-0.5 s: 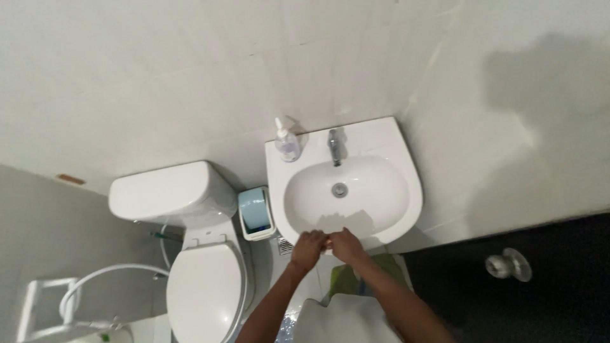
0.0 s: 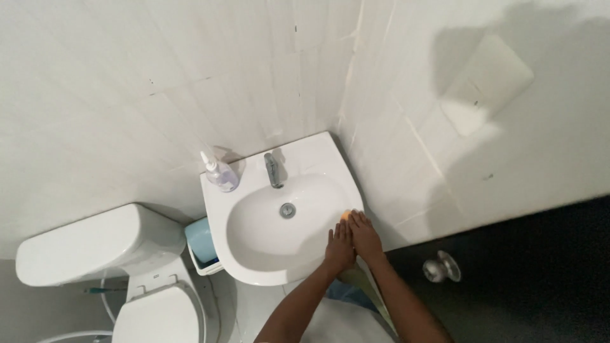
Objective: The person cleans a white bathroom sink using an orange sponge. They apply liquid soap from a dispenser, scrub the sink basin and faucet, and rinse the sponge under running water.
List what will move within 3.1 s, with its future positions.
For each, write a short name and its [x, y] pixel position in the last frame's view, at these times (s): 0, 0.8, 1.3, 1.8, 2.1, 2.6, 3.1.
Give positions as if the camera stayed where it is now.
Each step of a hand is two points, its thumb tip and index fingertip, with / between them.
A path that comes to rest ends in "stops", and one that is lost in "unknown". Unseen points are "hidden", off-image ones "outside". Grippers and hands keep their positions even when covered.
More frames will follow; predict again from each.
orange sponge: [346, 217] [276, 198] [209, 331] [229, 252] [235, 225] [302, 156] [300, 157]
left hand: [359, 249]/[349, 225] [263, 249]/[246, 247] outside outside [239, 235]/[238, 245] [286, 236]/[274, 233] [249, 268]/[241, 268]
right hand: [353, 233]/[349, 215] [279, 196]/[284, 183] [228, 300]/[219, 280] unknown

